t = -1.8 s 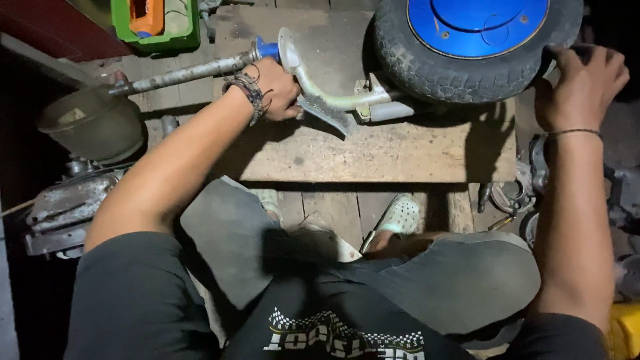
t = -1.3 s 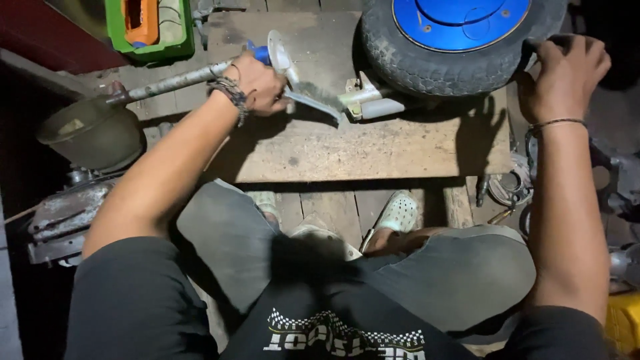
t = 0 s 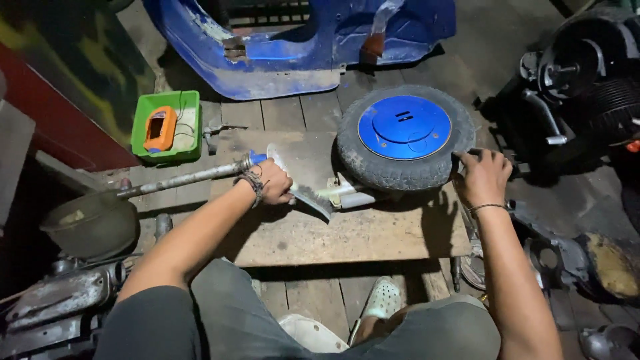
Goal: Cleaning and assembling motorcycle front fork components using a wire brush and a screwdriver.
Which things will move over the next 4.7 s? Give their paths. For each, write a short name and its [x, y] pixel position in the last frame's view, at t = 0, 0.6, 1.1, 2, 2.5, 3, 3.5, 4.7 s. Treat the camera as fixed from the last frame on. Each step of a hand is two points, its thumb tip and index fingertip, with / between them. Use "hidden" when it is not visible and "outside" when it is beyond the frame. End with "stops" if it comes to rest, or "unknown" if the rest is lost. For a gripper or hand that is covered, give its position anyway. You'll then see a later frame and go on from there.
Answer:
wire brush with red handle: [306, 199] [302, 199] [306, 203] [301, 203] [305, 203] [302, 202] [270, 197] [272, 182]
left hand: [287, 198]/[277, 188] [280, 197]/[271, 188] [287, 201]/[277, 192] [285, 202]/[271, 194] [289, 202]/[275, 193] [288, 205]/[266, 200] [253, 198]/[237, 191] [268, 161]/[262, 162]
right hand: [458, 168]/[458, 162] [456, 170]/[456, 164] [409, 173]/[407, 173] [365, 180]/[377, 167] [366, 178]/[378, 166] [367, 179]/[378, 168] [365, 179]/[375, 167] [364, 178]/[371, 165]

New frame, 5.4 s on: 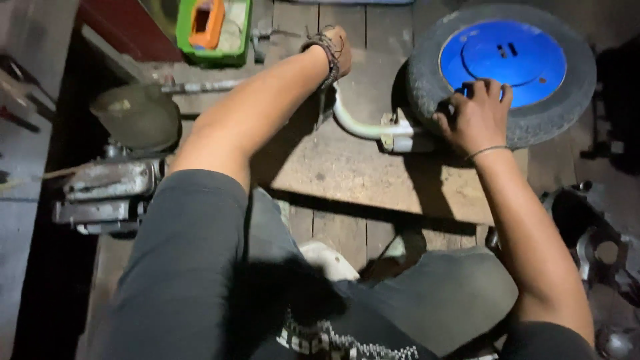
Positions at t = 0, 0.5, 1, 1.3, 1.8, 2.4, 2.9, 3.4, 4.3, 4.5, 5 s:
wire brush with red handle: [325, 98] [325, 93] [301, 112] [355, 84] [503, 218] [548, 296] [527, 286] [497, 217] [367, 190] stops
screwdriver with amber handle: hidden hidden hidden hidden hidden [543, 308] [545, 302] [472, 292] [417, 170] [337, 97] [319, 93]
front fork with blue-hub wheel: [446, 98] [449, 101] [437, 106] [442, 106] [442, 106] [442, 106] [442, 106] [442, 106] [442, 106] [404, 116] [414, 116]
left hand: [331, 69]/[324, 66] [341, 50]/[323, 36] [288, 114]/[260, 95] [335, 123]/[325, 109] [437, 220]/[436, 205] [487, 290]/[485, 277] [469, 287]/[467, 276] [440, 225]/[436, 213] [365, 160]/[368, 138] [324, 107]/[315, 85] [270, 107]/[269, 95]
right hand: [441, 115]/[455, 100] [444, 120]/[456, 104] [419, 123]/[438, 113] [383, 165]/[393, 136] [521, 253]/[533, 227] [488, 322]/[482, 332] [509, 290]/[521, 292] [471, 280]/[476, 283] [443, 148]/[421, 108] [354, 116]/[348, 89] [327, 94]/[328, 99]

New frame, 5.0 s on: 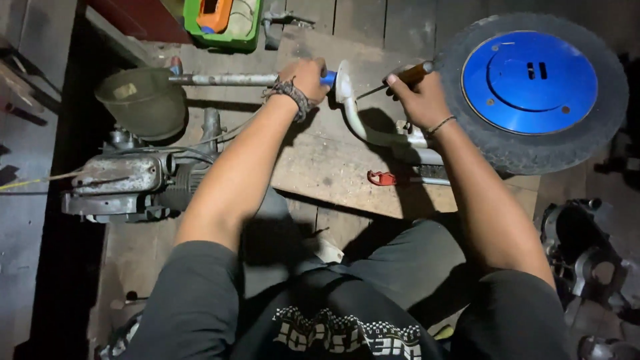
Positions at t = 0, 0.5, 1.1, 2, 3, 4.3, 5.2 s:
screwdriver with amber handle: [398, 80] [382, 69] [371, 84] [383, 97] [383, 116] [355, 135] [363, 121]
left hand: [320, 86]/[319, 73] [320, 97]/[318, 83] [328, 93]/[325, 83] [332, 94]/[327, 91] [330, 91]/[322, 92] [330, 95]/[324, 97] [329, 98]/[329, 93]
right hand: [391, 81]/[390, 85] [377, 69]/[379, 79] [367, 90]/[366, 96] [378, 99]/[375, 103] [373, 120]/[374, 121] [362, 138]/[355, 132] [359, 124]/[360, 121]

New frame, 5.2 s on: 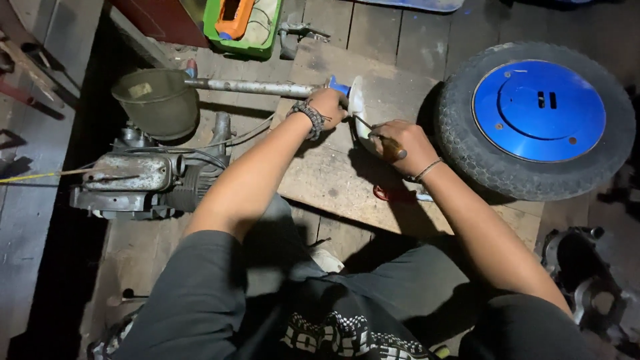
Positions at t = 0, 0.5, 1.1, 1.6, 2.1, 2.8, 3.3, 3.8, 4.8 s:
screwdriver with amber handle: [382, 139] [397, 121] [401, 114] [390, 132] [388, 132] [378, 137] [377, 141] [391, 129] [387, 128]
right hand: [375, 139]/[376, 137] [390, 121]/[386, 121] [396, 106]/[399, 114] [382, 128]/[381, 130] [377, 134]/[381, 136] [372, 141]/[376, 134] [372, 144]/[379, 144] [383, 134]/[381, 126] [378, 129]/[380, 130]

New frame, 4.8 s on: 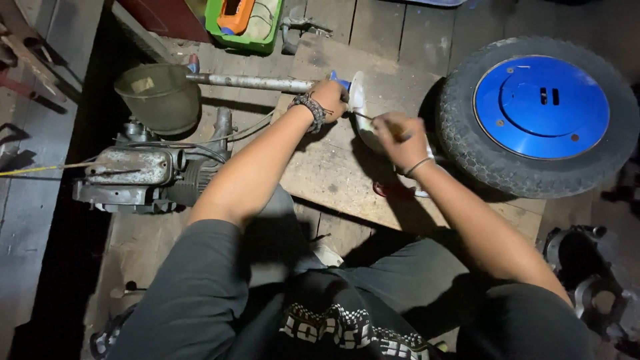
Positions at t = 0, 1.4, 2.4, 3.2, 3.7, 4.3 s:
screwdriver with amber handle: [384, 125] [383, 135] [366, 146] [389, 127] [392, 121] [396, 119]
right hand: [375, 126]/[377, 127] [375, 134]/[379, 135] [366, 140]/[369, 142] [380, 124]/[382, 125] [385, 118]/[381, 119] [388, 119]/[385, 120]

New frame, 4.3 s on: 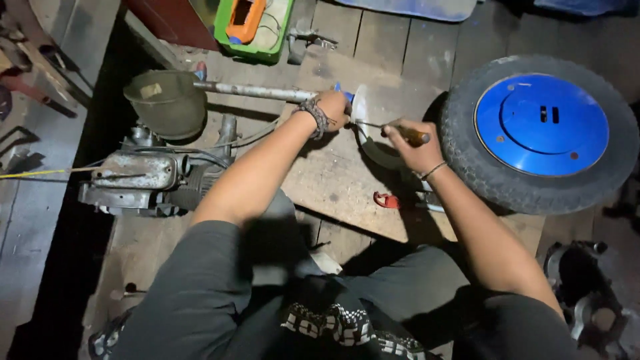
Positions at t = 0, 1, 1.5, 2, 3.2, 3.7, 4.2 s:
screwdriver with amber handle: [397, 130] [361, 156] [355, 162] [354, 156] [367, 161] [367, 150] [361, 159]
left hand: [349, 116]/[344, 115] [347, 116]/[341, 117] [350, 115]/[342, 119] [349, 114]/[342, 118] [351, 115]/[340, 119] [345, 114]/[336, 118] [342, 134]/[354, 121]
right hand: [389, 130]/[386, 131] [362, 154]/[365, 158] [356, 151]/[360, 155] [358, 149]/[360, 155] [372, 174]/[364, 151] [369, 166]/[369, 150] [368, 165]/[368, 162]

